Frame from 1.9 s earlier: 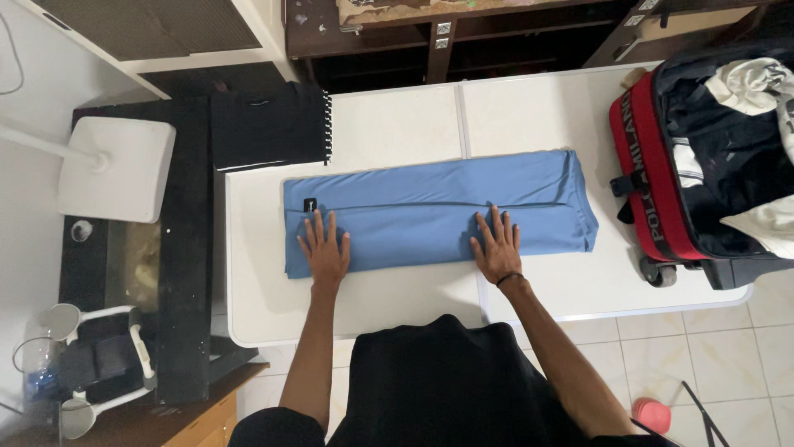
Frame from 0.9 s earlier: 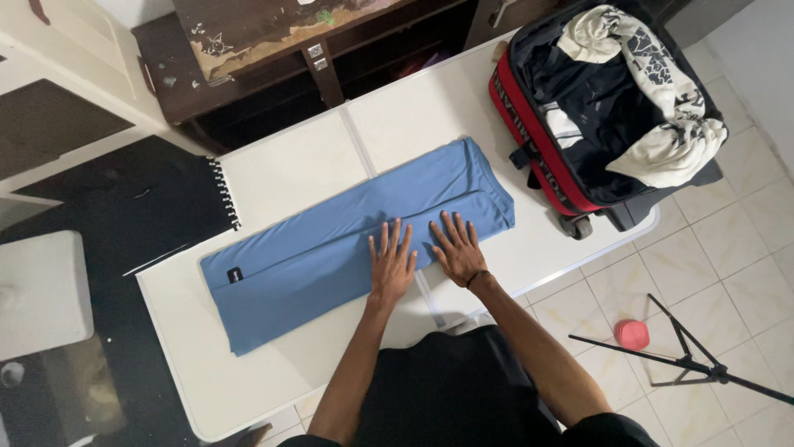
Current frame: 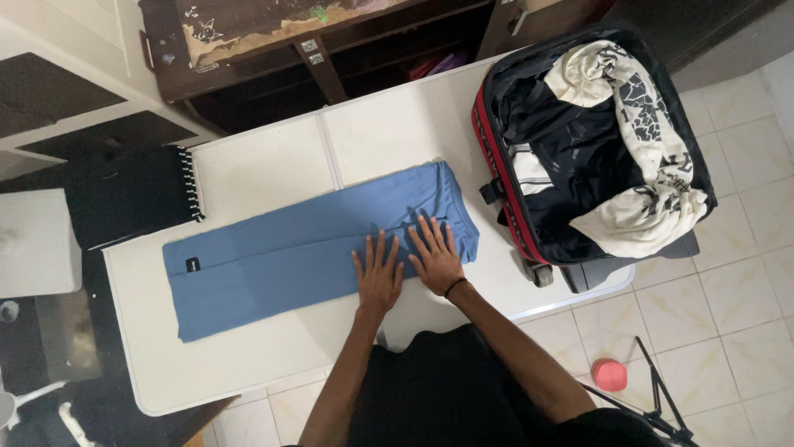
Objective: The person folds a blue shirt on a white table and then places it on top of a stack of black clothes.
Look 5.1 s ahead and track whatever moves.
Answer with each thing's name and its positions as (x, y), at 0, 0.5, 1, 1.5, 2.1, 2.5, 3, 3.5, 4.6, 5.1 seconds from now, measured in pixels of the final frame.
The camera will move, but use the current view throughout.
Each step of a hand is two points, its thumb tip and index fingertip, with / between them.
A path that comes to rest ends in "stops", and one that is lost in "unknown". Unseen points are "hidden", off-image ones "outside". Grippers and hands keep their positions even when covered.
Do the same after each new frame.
left hand: (400, 265)/(393, 239) (376, 262)/(351, 243) (376, 267)/(355, 247) (378, 267)/(359, 244) (365, 267)/(353, 243) (294, 279)/(283, 256) (201, 287)/(186, 267) (173, 289)/(154, 286) (163, 308)/(136, 293) (178, 319)/(133, 320)
right hand: (411, 258)/(412, 228) (449, 236)/(459, 208) (430, 204)/(440, 176) (417, 250)/(416, 222) (382, 254)/(382, 226) (373, 255)/(377, 229) (364, 254)/(371, 227) (311, 256)/(324, 229) (181, 280)/(199, 269) (172, 286)/(190, 261)

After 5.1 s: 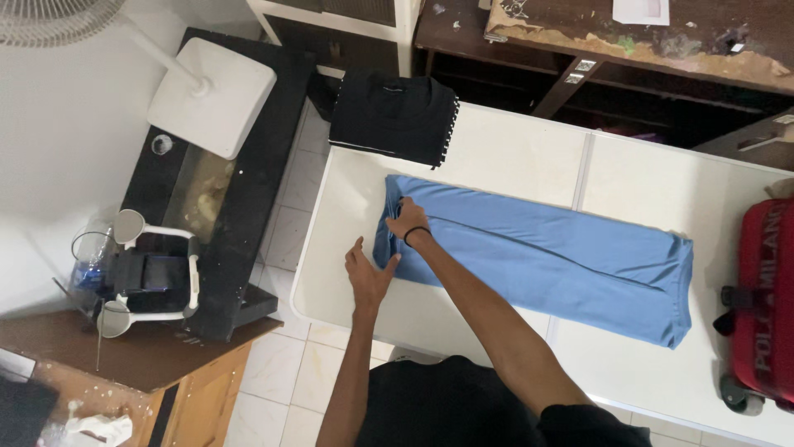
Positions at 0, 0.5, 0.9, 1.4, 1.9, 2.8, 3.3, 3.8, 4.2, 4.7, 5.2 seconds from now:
blue shirt: (531, 256) (526, 255) (537, 260) (555, 264) (567, 271) stops
left hand: (396, 258)/(360, 238) (376, 263)/(365, 253) (394, 268)/(392, 255) (434, 281)/(438, 264) (488, 304)/(498, 291) (449, 277)/(442, 253) (450, 285)/(440, 274) (449, 286)/(439, 276) (445, 281)/(436, 281) (444, 284)/(434, 284) (444, 286)/(434, 287)
right hand: (385, 220)/(402, 204) (390, 217)/(396, 218) (378, 213)/(407, 206) (440, 206)/(444, 208) (500, 231)/(501, 219) (508, 283)/(519, 276) (493, 301)/(500, 303) (497, 295)/(503, 300) (489, 279)/(491, 286) (492, 275)/(495, 289) (505, 281)/(507, 281)

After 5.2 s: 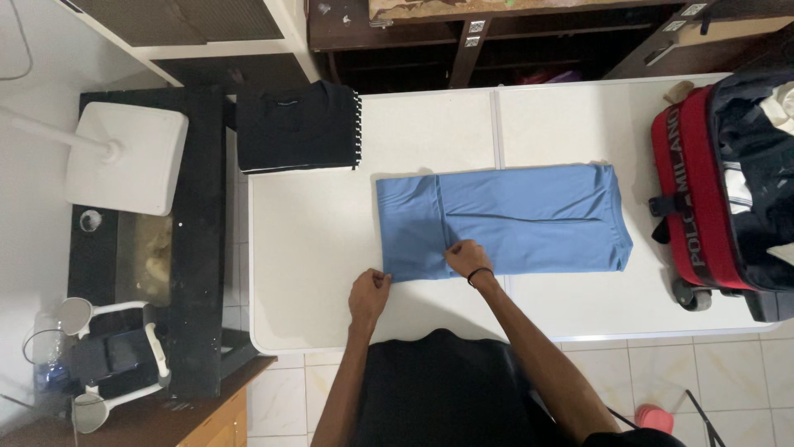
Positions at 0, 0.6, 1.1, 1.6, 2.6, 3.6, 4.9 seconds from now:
left hand: (390, 277)/(382, 280) (389, 282)/(383, 287) (413, 266)/(406, 242) (418, 270)/(412, 242) (457, 247)/(450, 221) (527, 246)/(520, 221) (525, 241)/(513, 216)
right hand: (448, 252)/(452, 252) (438, 189)/(443, 190) (421, 254)/(426, 224) (489, 250)/(501, 224) (551, 233)/(561, 210) (544, 222)/(548, 194) (606, 238)/(617, 212)

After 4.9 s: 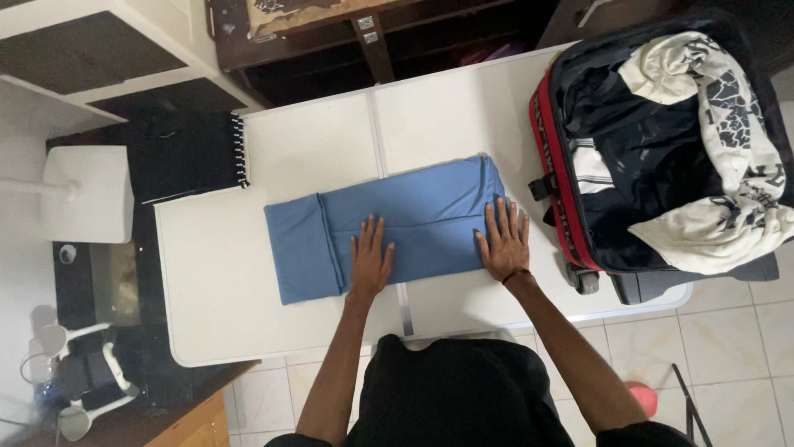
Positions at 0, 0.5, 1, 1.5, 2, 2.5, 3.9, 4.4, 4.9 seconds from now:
blue shirt: (391, 231) (391, 231) (391, 231) (391, 231) (386, 230) (369, 239) (360, 236) (394, 239) (409, 238)
left hand: (390, 245)/(379, 220) (279, 273)/(259, 268) (276, 276)/(265, 276) (278, 275)/(267, 279) (275, 258)/(267, 259) (266, 263)/(252, 244) (275, 300)/(273, 285) (356, 298)/(356, 285) (364, 287)/(363, 273)
right hand: (478, 234)/(489, 205) (434, 247)/(438, 222) (301, 296)/(296, 264) (343, 286)/(348, 245) (370, 267)/(393, 235) (335, 242)/(347, 228) (260, 213)/(264, 205) (346, 201)/(350, 196) (385, 213)/(396, 197)

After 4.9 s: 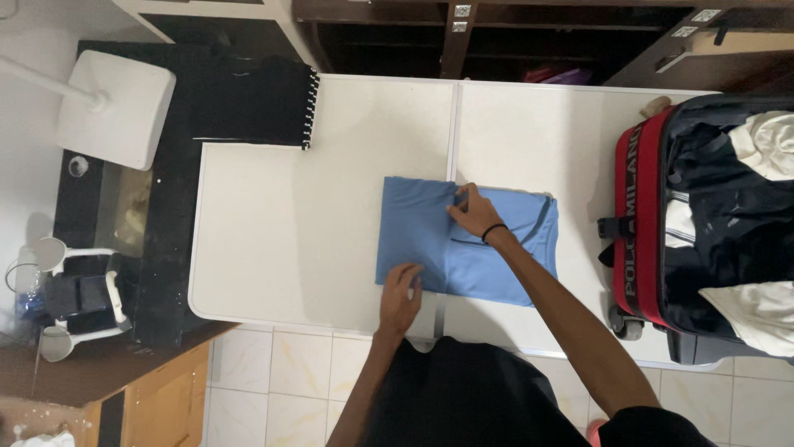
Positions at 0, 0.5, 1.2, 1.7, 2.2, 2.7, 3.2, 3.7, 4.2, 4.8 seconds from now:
blue shirt: (468, 240) (466, 241) (437, 209) stops
left hand: (419, 281)/(420, 266) (393, 254)/(392, 234) (414, 263)/(402, 242) (394, 228)/(393, 225) (383, 226)/(379, 215) (418, 260)/(409, 233) (405, 254)/(396, 228) (412, 241)/(406, 215) (439, 253)/(435, 226) (433, 264)/(426, 237)
right hand: (448, 209)/(461, 195) (438, 245)/(459, 235) (464, 244)/(468, 217) (483, 239)/(490, 236) (488, 238)/(498, 228) (438, 258)/(457, 228) (447, 255)/(463, 227) (466, 240)/(480, 213) (452, 250)/(465, 222) (440, 259)/(454, 230)

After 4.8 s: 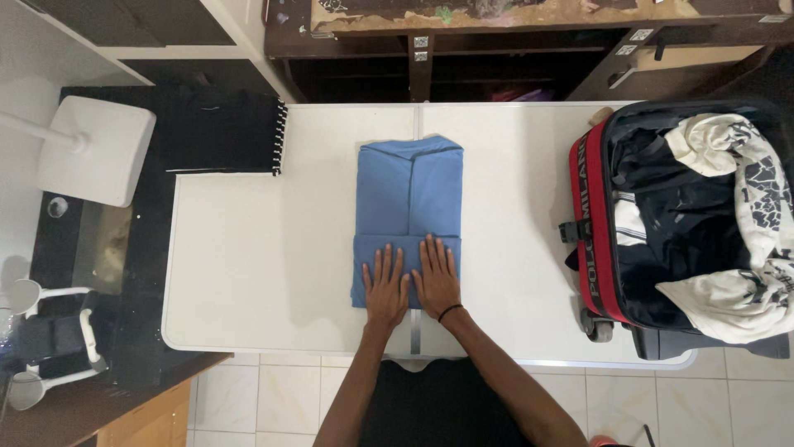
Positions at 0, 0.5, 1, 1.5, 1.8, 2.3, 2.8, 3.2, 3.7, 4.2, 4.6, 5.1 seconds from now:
left hand: (406, 275)/(398, 249) (377, 276)/(367, 253) (352, 314)/(346, 307) (344, 308)/(342, 306) (356, 311)/(350, 307) (351, 307)/(350, 302) (385, 291)/(384, 265) (388, 272)/(386, 244) (390, 266)/(388, 239) (390, 264)/(387, 237) (368, 286)/(359, 258) (365, 310)/(367, 291)
right hand: (413, 270)/(425, 242) (438, 265)/(454, 237) (453, 305)/(469, 285) (462, 309)/(468, 308) (467, 310)/(473, 310) (466, 322)/(477, 314) (397, 295)/(405, 268) (402, 275)/(407, 248) (442, 261)/(464, 239) (432, 269)/(451, 244) (449, 299)/(469, 272) (454, 328)/(455, 315)

